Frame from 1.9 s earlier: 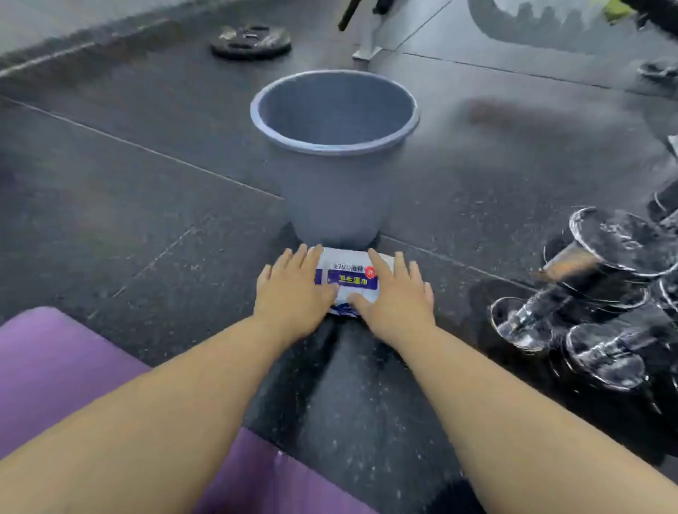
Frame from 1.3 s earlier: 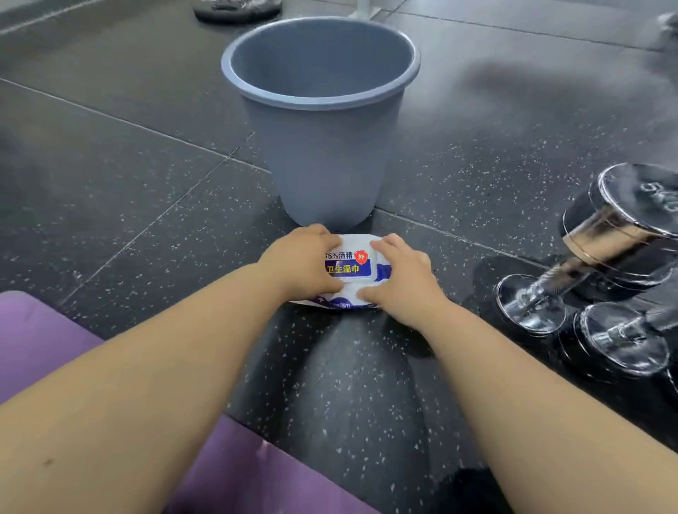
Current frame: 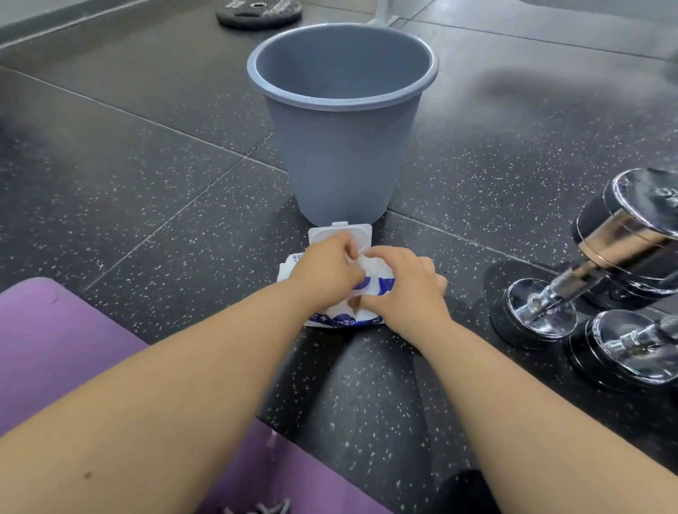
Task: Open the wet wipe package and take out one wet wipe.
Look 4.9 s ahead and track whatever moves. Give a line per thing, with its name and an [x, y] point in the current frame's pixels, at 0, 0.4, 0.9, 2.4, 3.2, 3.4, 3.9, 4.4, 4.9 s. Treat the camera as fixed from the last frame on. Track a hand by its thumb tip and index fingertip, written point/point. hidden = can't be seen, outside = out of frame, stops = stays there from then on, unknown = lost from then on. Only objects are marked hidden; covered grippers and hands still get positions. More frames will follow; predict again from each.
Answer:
white and blue wet wipe package: [341, 288] [340, 288] [337, 289] [338, 290] [345, 292] [345, 292] [354, 298] stops
white wet wipe: hidden hidden hidden [349, 249] [358, 251] [359, 251] [373, 256] [398, 214] [447, 249]
left hand: [355, 269]/[355, 261] [339, 270]/[332, 276] [333, 247]/[339, 252] [353, 258]/[339, 256] [346, 266]/[350, 267] [342, 266]/[350, 266] [357, 262]/[361, 269] [334, 278]/[327, 283] [343, 264]/[368, 254]
right hand: [351, 293]/[363, 251] [350, 294]/[354, 263] [351, 289]/[351, 264] [354, 260]/[351, 249] [366, 233]/[363, 235] [366, 223]/[363, 225] [388, 218]/[383, 216] [423, 160]/[424, 161] [404, 193]/[408, 206]

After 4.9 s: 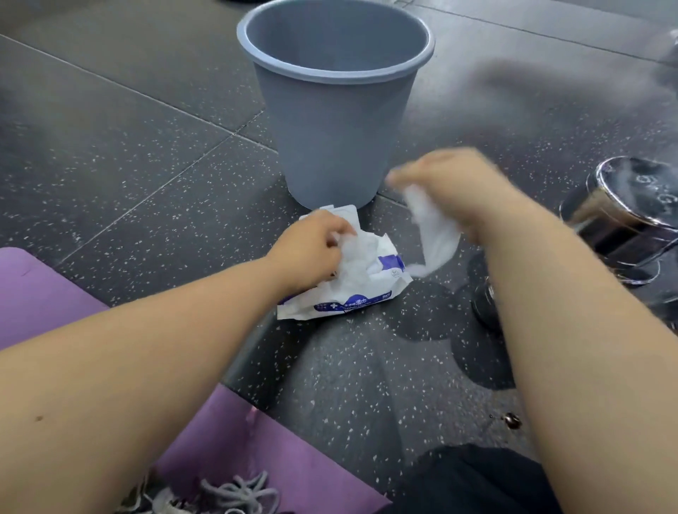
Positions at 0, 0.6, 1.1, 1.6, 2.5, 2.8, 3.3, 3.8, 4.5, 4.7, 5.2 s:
white and blue wet wipe package: [344, 278] [335, 280] [334, 272] [331, 268] [337, 268] [336, 268] [339, 268] [349, 269] stops
white wet wipe: [434, 231] [409, 318] [406, 311] [405, 308] [405, 302] [401, 301] [388, 298] [415, 286] [421, 291] [420, 295] [422, 300]
left hand: [330, 244]/[355, 235] [336, 271]/[315, 267] [347, 248]/[330, 251] [340, 237]/[327, 245] [353, 237]/[334, 242] [352, 237]/[332, 243] [355, 237]/[333, 246] [374, 243]/[348, 252] [355, 264]/[357, 256] [364, 272]/[370, 261] [380, 260]/[357, 239]
right hand: [393, 173]/[397, 186] [361, 271]/[355, 257] [368, 254]/[364, 267] [372, 253]/[339, 246] [369, 248]/[365, 270] [352, 249]/[361, 264] [356, 246]/[363, 248] [396, 231]/[392, 233] [385, 246]/[394, 250] [380, 251]/[387, 258] [387, 260]/[380, 260]

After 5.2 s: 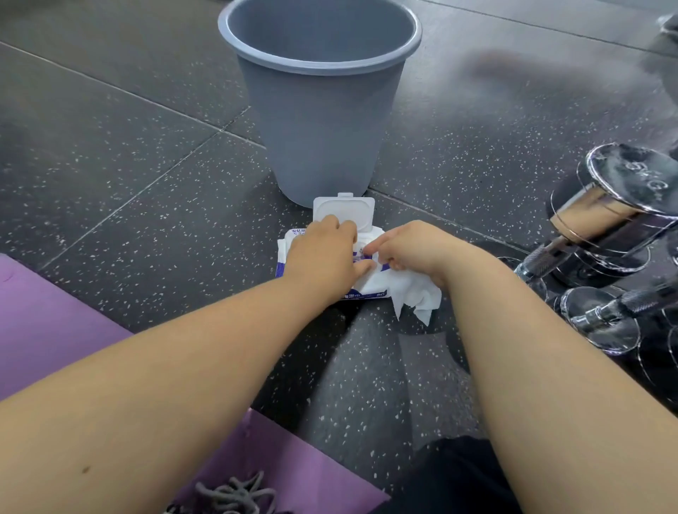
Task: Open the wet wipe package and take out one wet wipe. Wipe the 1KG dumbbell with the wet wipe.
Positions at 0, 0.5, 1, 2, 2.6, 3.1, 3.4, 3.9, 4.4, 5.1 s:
white and blue wet wipe package: [341, 262] [338, 266] [344, 264] [344, 290] [344, 290] [344, 290] [344, 290] hidden hidden hidden
white wet wipe: [415, 294] [406, 300] [402, 303] [421, 281] hidden hidden hidden hidden hidden hidden
left hand: [373, 255]/[349, 235] [325, 226]/[328, 237] [338, 220]/[340, 231] [408, 252]/[398, 255] unknown
right hand: [379, 255]/[372, 255] [365, 257]/[340, 255] [367, 273]/[325, 257] [480, 235]/[447, 142] unknown

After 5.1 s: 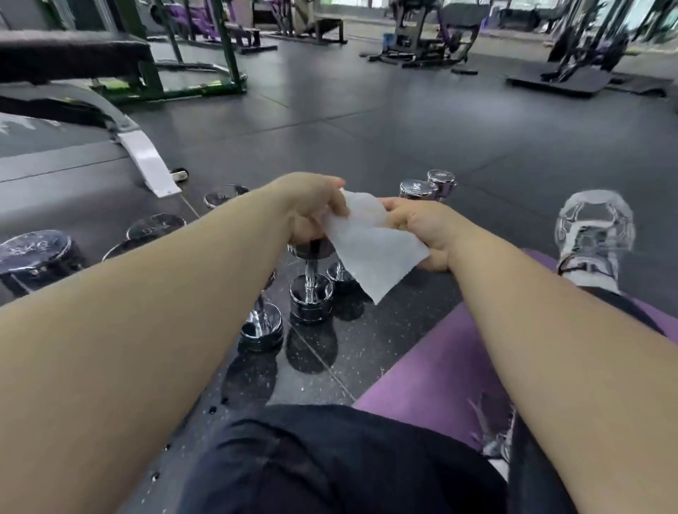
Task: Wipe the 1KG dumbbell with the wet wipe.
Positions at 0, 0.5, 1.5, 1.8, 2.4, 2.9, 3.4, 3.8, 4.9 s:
white wet wipe: [371, 244] [370, 169] [450, 186] [517, 162] [490, 197] [476, 204] [488, 221] [474, 234] [456, 223]
small chrome 1KG dumbbell: [441, 188] [441, 188] [441, 188] [441, 188] [441, 188] [439, 201] [458, 234] [456, 252] [457, 247]
left hand: [340, 216]/[351, 183] [354, 163]/[359, 159] [425, 131]/[416, 130] [500, 103]/[502, 96] [456, 201]/[454, 198] [454, 199]/[443, 199] [466, 231]/[461, 236] [458, 247]/[456, 243] [447, 235]/[454, 230]
right hand: [383, 240]/[351, 212] [362, 160]/[360, 180] [473, 186]/[480, 186] [532, 159]/[518, 158] [486, 181]/[479, 190] [477, 194]/[469, 196] [489, 225]/[475, 216] [480, 231]/[472, 228] [458, 215]/[456, 222]

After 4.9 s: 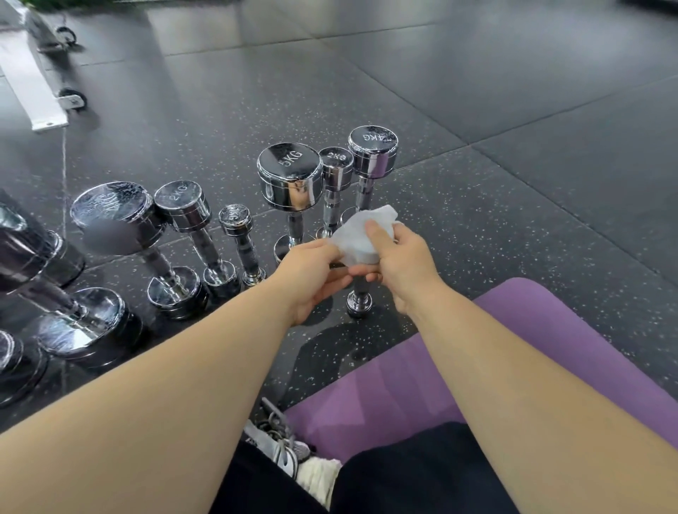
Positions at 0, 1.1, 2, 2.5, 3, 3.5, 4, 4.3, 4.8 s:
white wet wipe: [361, 236] [393, 243] [375, 252] [403, 243] [359, 248] [366, 251] [376, 254] [382, 195] [359, 212]
small chrome 1KG dumbbell: [359, 280] [365, 288] [359, 284] [365, 287] [368, 271] [397, 275] [390, 256] [402, 227] [362, 237]
left hand: [342, 258]/[354, 251] [413, 267]/[403, 249] [355, 222]/[350, 244] [418, 247]/[394, 231] [352, 254]/[367, 256] [406, 282]/[395, 275] [387, 285]/[364, 278] [365, 215]/[359, 207] [357, 214]/[341, 218]
right hand: [369, 223]/[364, 235] [392, 275]/[381, 247] [352, 285]/[353, 277] [367, 286]/[364, 281] [359, 289]/[351, 275] [409, 236]/[402, 239] [462, 207]/[437, 219] [457, 255]/[446, 256] [361, 320]/[371, 317]

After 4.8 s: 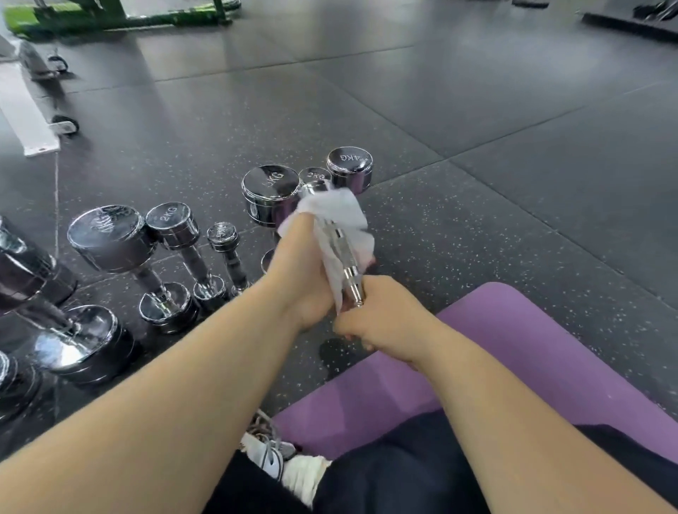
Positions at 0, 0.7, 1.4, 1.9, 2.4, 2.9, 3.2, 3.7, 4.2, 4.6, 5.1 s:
white wet wipe: [334, 228] [305, 195] [301, 191] [368, 206] [368, 264] [416, 319] [388, 343] [374, 245] [330, 182] [313, 215] [295, 241]
small chrome 1KG dumbbell: [341, 250] [322, 237] [316, 241] [346, 199] [342, 203] [401, 268] [386, 287] [344, 211] [341, 266] [346, 263] [354, 269]
left hand: [333, 230]/[318, 233] [331, 197]/[331, 205] [340, 200]/[326, 208] [350, 181]/[367, 213] [377, 230]/[362, 246] [446, 291]/[440, 303] [413, 334]/[378, 330] [402, 191]/[369, 195] [293, 118]/[325, 147] [304, 136]/[327, 152] [308, 191]/[329, 230]
right hand: [340, 325]/[349, 322] [335, 313]/[343, 282] [319, 326]/[323, 290] [411, 205]/[345, 247] [386, 190]/[355, 233] [409, 176]/[430, 174] [391, 193]/[409, 190] [373, 317]/[315, 258] [320, 277]/[357, 302] [314, 292]/[336, 317] [368, 270]/[387, 290]

